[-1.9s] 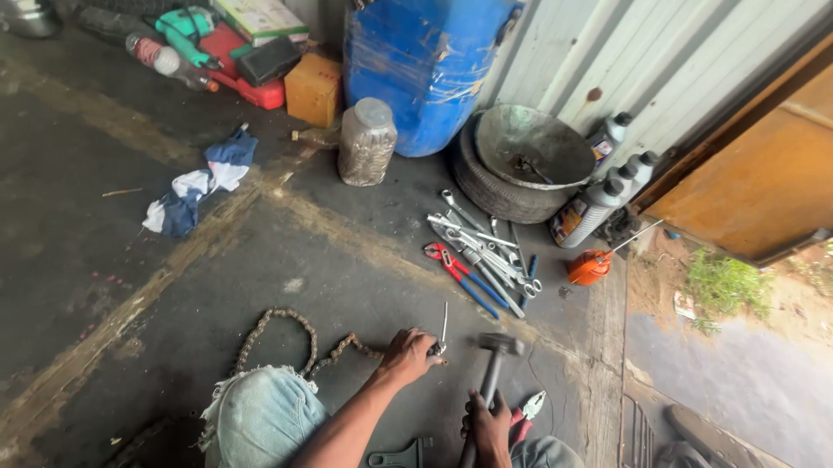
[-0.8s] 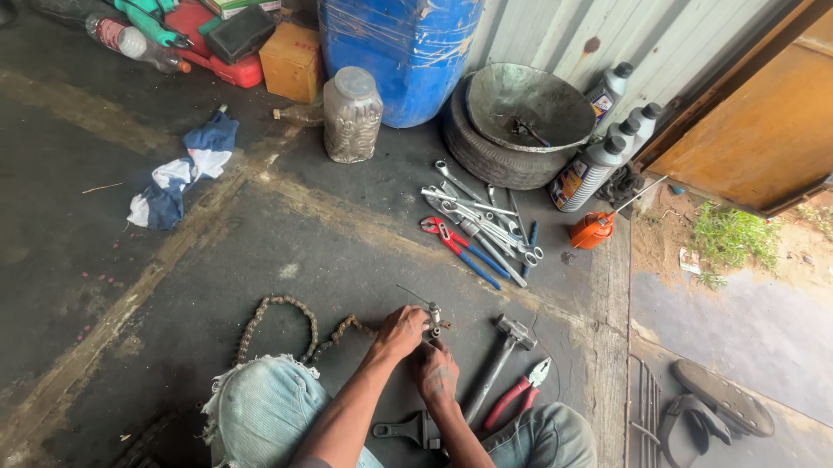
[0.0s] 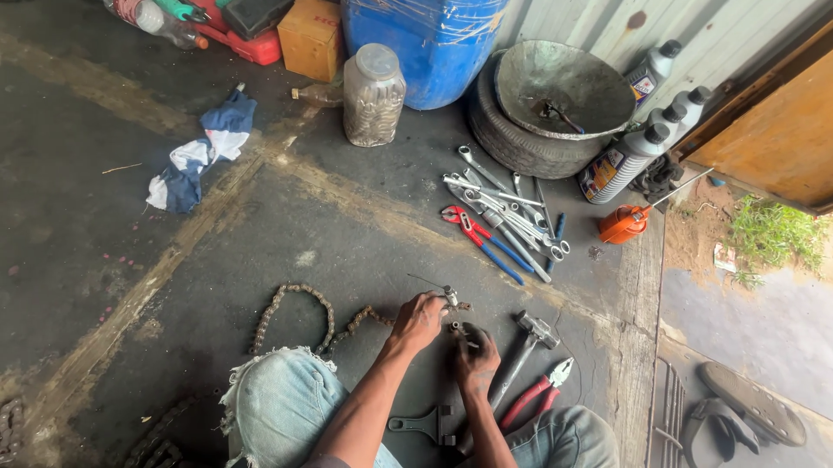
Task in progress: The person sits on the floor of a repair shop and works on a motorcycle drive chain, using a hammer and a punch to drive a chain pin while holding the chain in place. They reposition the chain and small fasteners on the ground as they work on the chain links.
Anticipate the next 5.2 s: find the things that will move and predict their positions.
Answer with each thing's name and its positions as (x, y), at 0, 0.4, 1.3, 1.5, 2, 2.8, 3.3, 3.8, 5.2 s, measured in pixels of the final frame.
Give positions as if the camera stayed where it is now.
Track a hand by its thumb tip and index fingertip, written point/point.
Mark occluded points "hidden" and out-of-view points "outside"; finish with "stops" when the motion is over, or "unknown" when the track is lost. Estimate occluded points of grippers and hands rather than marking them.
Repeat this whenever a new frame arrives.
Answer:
T-handle chain punch tool: (450, 296) (451, 299) (452, 302) (451, 303) (452, 304) (455, 307) (456, 307) (458, 310) (464, 315)
left hand: (442, 310)/(443, 304) (444, 312)/(443, 307) (445, 314)/(444, 310) (444, 313)/(442, 310) (444, 315)/(442, 312) (446, 314)/(444, 315) (443, 316)/(443, 316) (439, 317)/(440, 318) (469, 327)/(459, 316)

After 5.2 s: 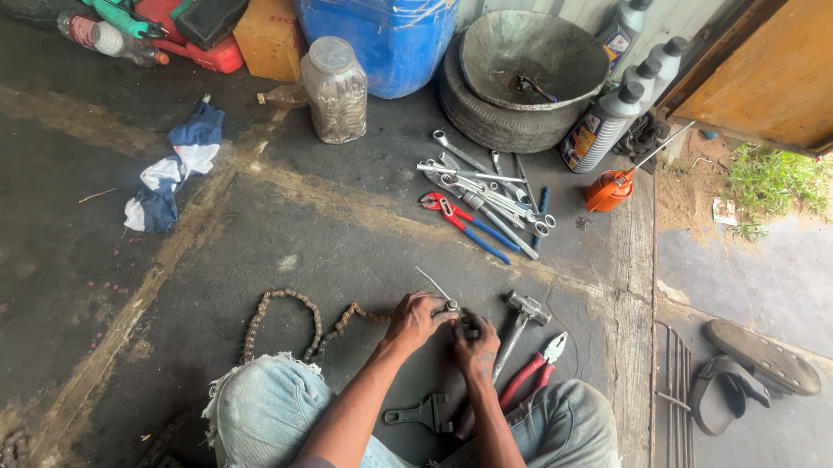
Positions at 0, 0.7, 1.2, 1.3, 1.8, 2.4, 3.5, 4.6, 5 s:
steel hammer: (510, 342) (511, 352) (474, 327) (471, 336) (467, 333) (506, 350) (489, 344) (494, 356) (494, 356)
rusty drive chain: (318, 329) (318, 327) (315, 323) (319, 325) (316, 324) (318, 327) (316, 323) (317, 339) (321, 350)
T-handle chain punch tool: (450, 304) (449, 303) (447, 302) (447, 300) (446, 305) (445, 310) (444, 308) (440, 316) (430, 309)
left hand: (455, 315)/(446, 306) (457, 314)/(445, 302) (453, 316)/(444, 302) (455, 317)/(445, 301) (456, 314)/(442, 303) (457, 324)/(442, 318) (453, 324)/(440, 308) (443, 317)/(446, 316) (426, 306)/(430, 310)
right hand: (458, 321)/(468, 311) (501, 340)/(497, 344) (460, 358)/(493, 320) (460, 363)/(489, 324) (469, 368)/(487, 335) (491, 353)/(521, 336) (475, 370)/(501, 336) (455, 336)/(448, 319) (455, 334)/(450, 318)

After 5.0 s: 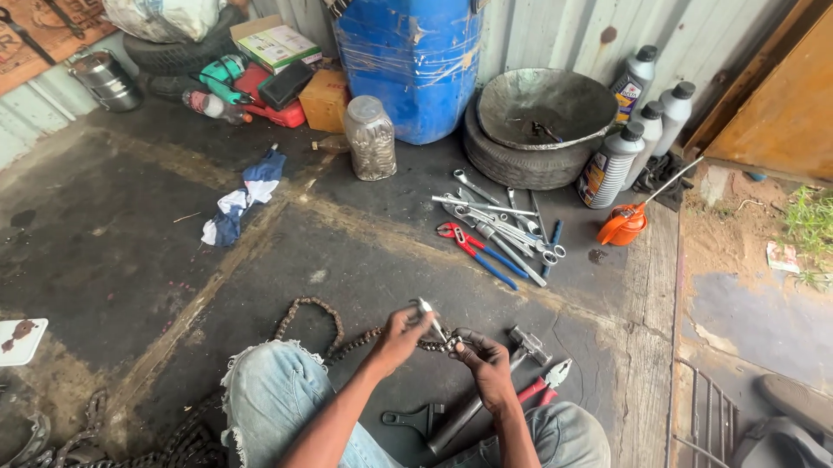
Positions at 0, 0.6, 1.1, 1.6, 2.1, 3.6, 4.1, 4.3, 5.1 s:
T-handle chain punch tool: (427, 313) (409, 298) (406, 293) (437, 309) (447, 306) stops
left hand: (431, 315)/(436, 322) (416, 296)/(421, 307) (421, 297)/(417, 304) (438, 332)/(434, 313) (447, 357)/(448, 344) (472, 340)/(466, 326) (459, 326)/(462, 320) (459, 328)/(460, 324) (464, 336)/(462, 336)
right hand: (459, 347)/(457, 333) (464, 346)/(463, 334) (463, 370)/(458, 353) (459, 366)/(457, 350) (460, 357)/(463, 341) (479, 340)/(478, 329) (490, 322)/(482, 315) (486, 324)/(476, 319) (476, 327)/(463, 332)

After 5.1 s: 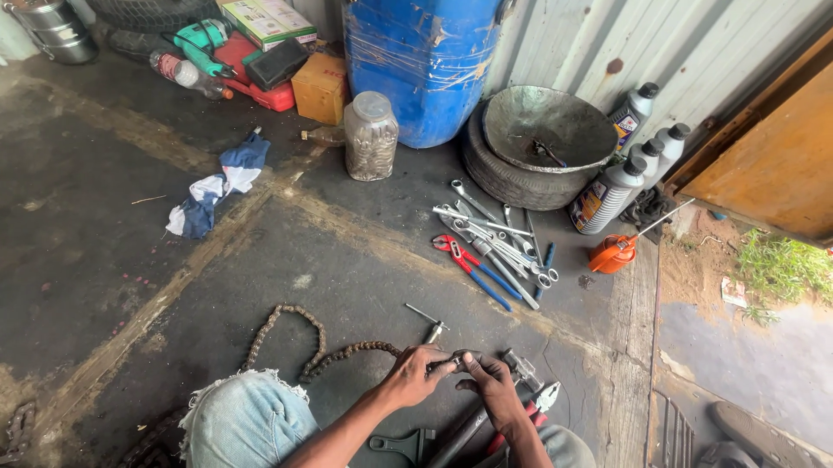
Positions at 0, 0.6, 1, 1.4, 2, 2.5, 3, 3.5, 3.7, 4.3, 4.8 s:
right hand: (468, 357)/(452, 361) (462, 358)/(454, 352) (463, 359)/(455, 353) (463, 358)/(456, 350) (464, 356)/(453, 352) (462, 358)/(453, 354) (449, 371)/(453, 345) (465, 363)/(470, 337) (466, 363)/(471, 337) (466, 362)/(467, 347) (469, 360)/(469, 348)

